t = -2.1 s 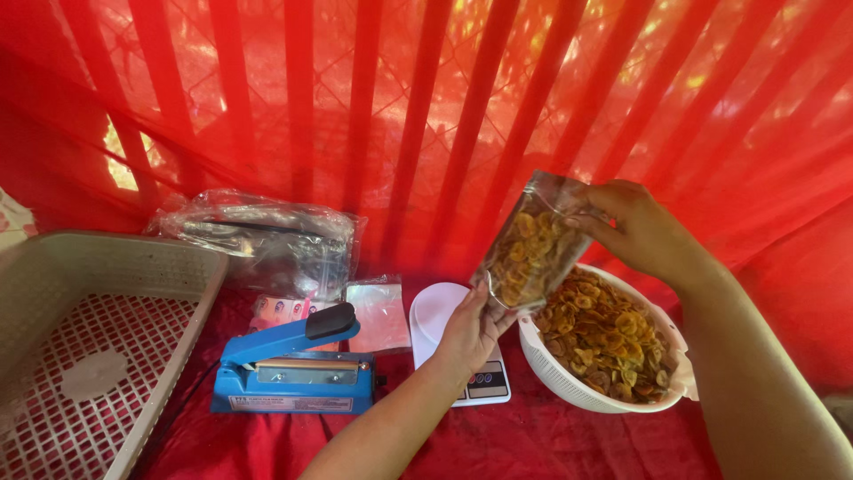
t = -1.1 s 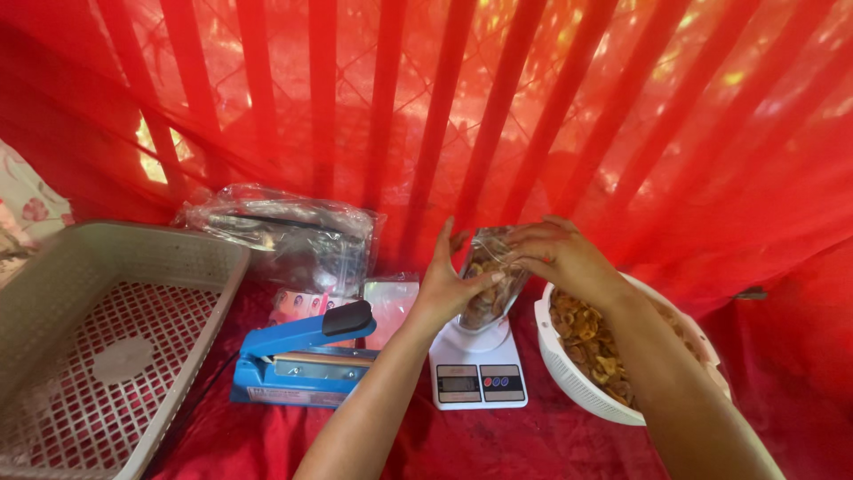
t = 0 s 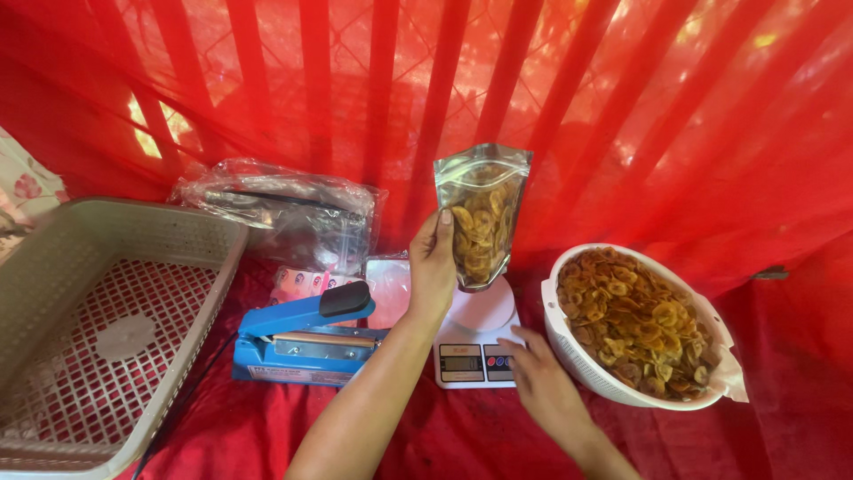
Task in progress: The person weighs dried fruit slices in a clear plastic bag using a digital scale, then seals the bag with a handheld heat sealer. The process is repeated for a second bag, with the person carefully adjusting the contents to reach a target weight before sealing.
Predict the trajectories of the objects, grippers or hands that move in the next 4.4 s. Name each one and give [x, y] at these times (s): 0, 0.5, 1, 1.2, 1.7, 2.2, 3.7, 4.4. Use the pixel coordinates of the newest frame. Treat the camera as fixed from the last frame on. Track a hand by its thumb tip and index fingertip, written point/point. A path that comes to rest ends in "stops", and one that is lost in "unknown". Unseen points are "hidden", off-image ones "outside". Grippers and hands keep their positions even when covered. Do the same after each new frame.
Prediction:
clear pouch of dried fruit slices: [481, 217] [476, 217] [490, 228] [496, 232] [499, 232] [497, 230] [493, 247] [496, 251]
left hand: [445, 215]/[466, 214] [440, 213]/[461, 210] [453, 217]/[473, 219] [459, 222]/[480, 219] [461, 222]/[482, 224] [457, 223]/[476, 227] [462, 240]/[477, 239] [467, 245]/[478, 241]
right hand: [511, 365]/[505, 336] [482, 381]/[512, 325] [486, 386]/[488, 340] [481, 388]/[482, 346] [481, 392]/[485, 347] [485, 386]/[487, 343] [502, 378]/[505, 350] [504, 379]/[506, 351]

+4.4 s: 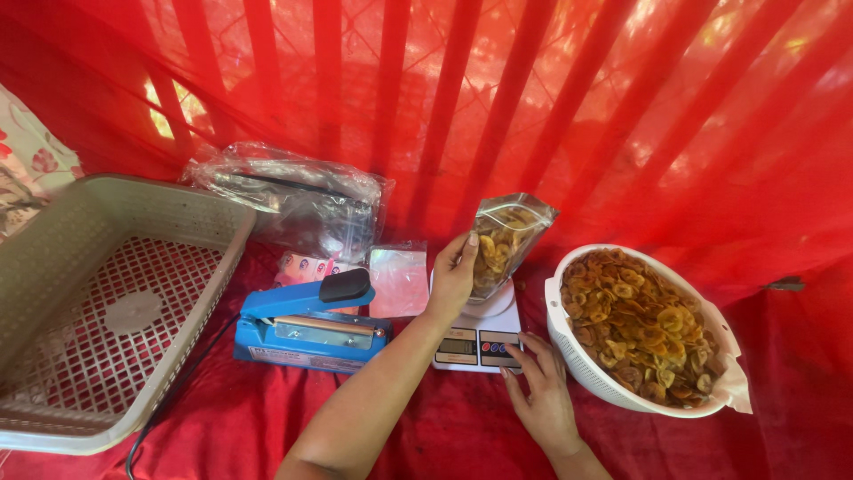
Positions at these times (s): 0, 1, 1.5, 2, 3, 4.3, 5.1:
dried fruit slice: hidden hidden hidden hidden [610, 284] [600, 297] [608, 310]
left hand: [475, 238]/[486, 235] [455, 171]/[468, 158] [430, 205]/[438, 193] [484, 230]/[491, 211] [605, 302]/[613, 270] [590, 298]/[596, 291] [599, 307]/[609, 297]
right hand: [506, 374]/[509, 346] [677, 302]/[675, 298] [659, 319]/[660, 306] [654, 313]/[658, 302] [618, 291]/[614, 275] [614, 300]/[607, 287] [619, 324]/[616, 298]

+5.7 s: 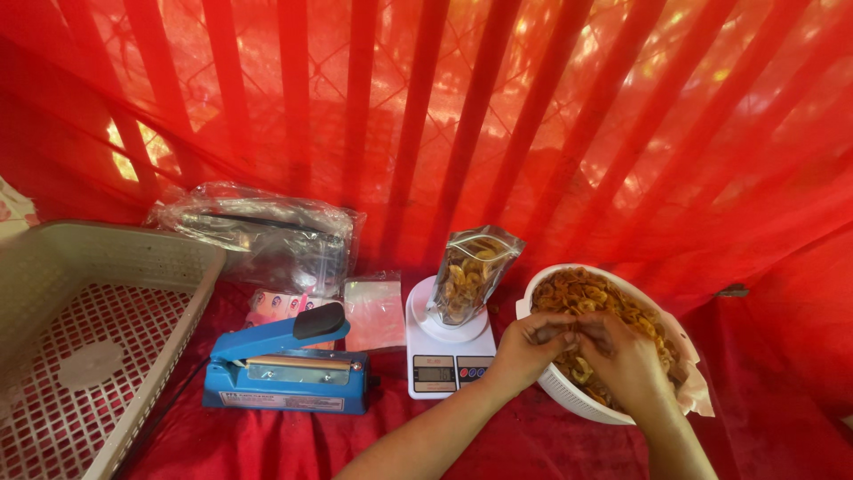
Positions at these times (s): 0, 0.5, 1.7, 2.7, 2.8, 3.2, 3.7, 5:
dried fruit slice: [574, 329] [573, 331] [500, 228] [477, 235] [464, 237] [495, 220] hidden hidden
left hand: [569, 338]/[575, 323] [567, 332]/[572, 324] [519, 303]/[527, 295] [446, 240]/[440, 210] [454, 240]/[444, 208] [429, 232]/[412, 206] [410, 232]/[414, 219] [415, 232]/[420, 222]
right hand: [583, 339]/[584, 320] [579, 336]/[580, 313] [505, 228]/[502, 212] [484, 239]/[477, 216] [474, 245]/[465, 221] [509, 218]/[502, 208] [640, 269]/[635, 251] [591, 258]/[588, 254]

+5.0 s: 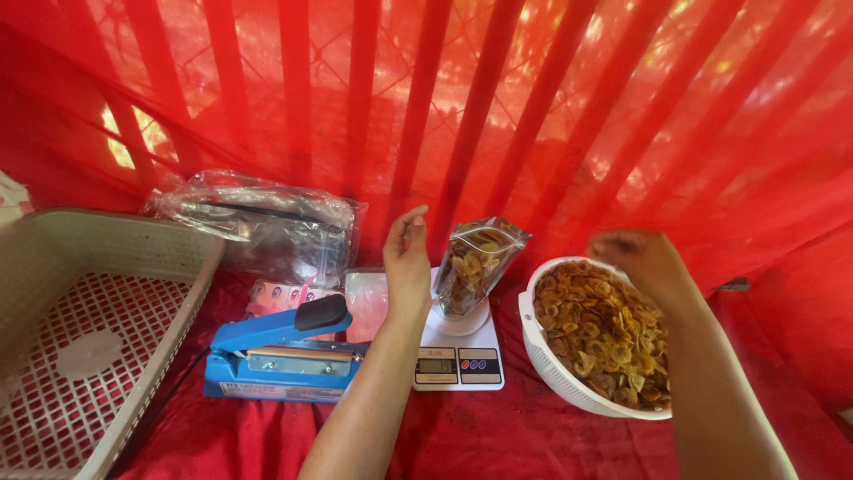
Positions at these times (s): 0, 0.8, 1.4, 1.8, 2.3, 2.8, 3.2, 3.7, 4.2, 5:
dried fruit slice: hidden hidden hidden [525, 233] [554, 273] [577, 301] [580, 308] [607, 278] [499, 221] hidden
left hand: [420, 218]/[425, 208] [438, 221]/[444, 213] [440, 220]/[446, 211] [504, 250]/[503, 218] [540, 274]/[555, 260] [570, 309]/[580, 286] [574, 317]/[584, 294] [567, 311]/[579, 290] [464, 234]/[463, 211] [424, 223]/[418, 202]
right hand: [597, 246]/[594, 242] [613, 337]/[609, 319] [613, 298]/[615, 292] [544, 243]/[545, 231] [573, 292]/[564, 270] [590, 320]/[583, 299] [583, 324]/[584, 304] [619, 287]/[617, 268] [506, 229]/[496, 204] [526, 217]/[521, 202]

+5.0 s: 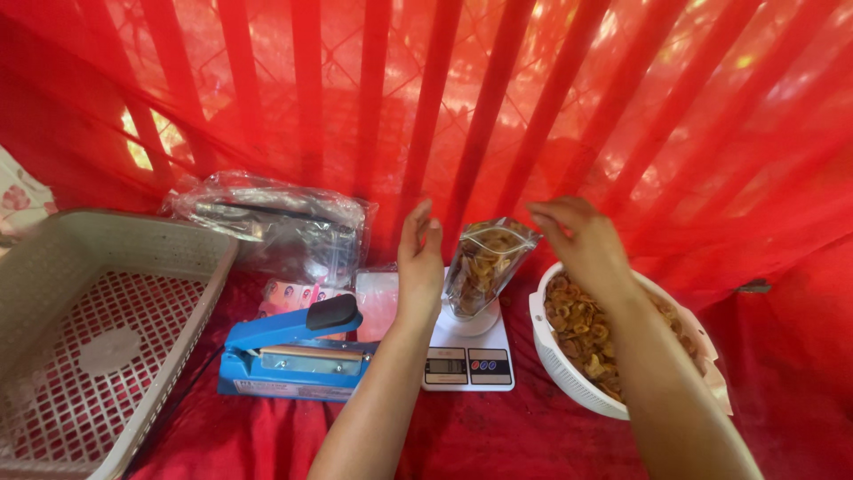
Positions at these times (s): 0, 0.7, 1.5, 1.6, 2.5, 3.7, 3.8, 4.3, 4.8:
dried fruit slice: hidden hidden hidden hidden hidden [582, 295] [583, 297] [592, 299] [509, 231]
left hand: [435, 223]/[430, 202] [430, 221]/[435, 206] [427, 221]/[432, 207] [433, 223]/[438, 207] [434, 225]/[436, 206] [580, 311]/[584, 283] [581, 312]/[585, 284] [579, 315]/[585, 286] [470, 236]/[469, 211]
right hand: [539, 219]/[534, 203] [612, 318]/[612, 296] [614, 287]/[613, 282] [617, 264]/[615, 259] [610, 285]/[608, 273] [594, 309]/[585, 284] [595, 310]/[584, 285] [602, 313]/[594, 283] [527, 223]/[517, 194]

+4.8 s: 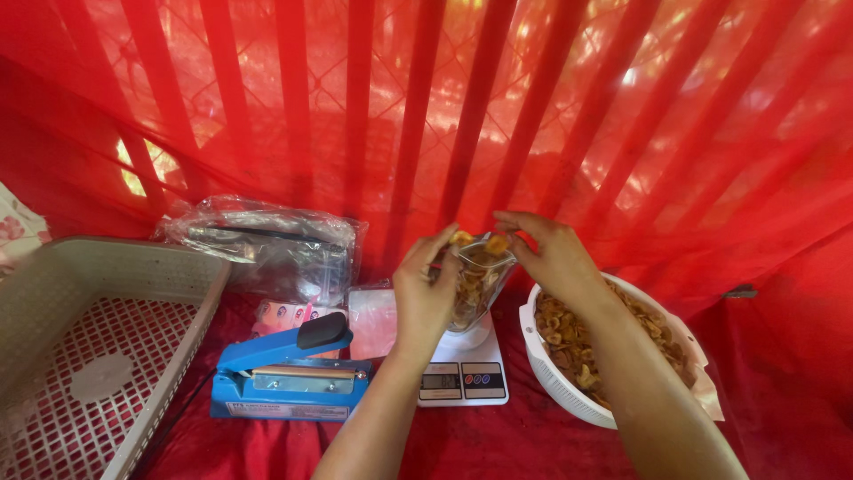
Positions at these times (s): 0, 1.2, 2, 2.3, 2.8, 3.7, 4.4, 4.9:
dried fruit slice: hidden hidden hidden hidden hidden [557, 303] [576, 327] hidden
dried fruit slice: hidden hidden hidden hidden hidden hidden [619, 325] [533, 232]
left hand: [458, 251]/[457, 227] [433, 243]/[431, 219] [432, 240]/[433, 216] [430, 240]/[431, 217] [432, 242]/[432, 220] [554, 315]/[560, 295] [569, 334]/[570, 317] [455, 251]/[452, 232]
right hand: [513, 238]/[503, 210] [620, 375]/[643, 332] [629, 320]/[627, 309] [636, 385]/[650, 381] [658, 338]/[650, 330] [563, 310]/[557, 287] [621, 334]/[614, 314] [541, 228]/[538, 215]

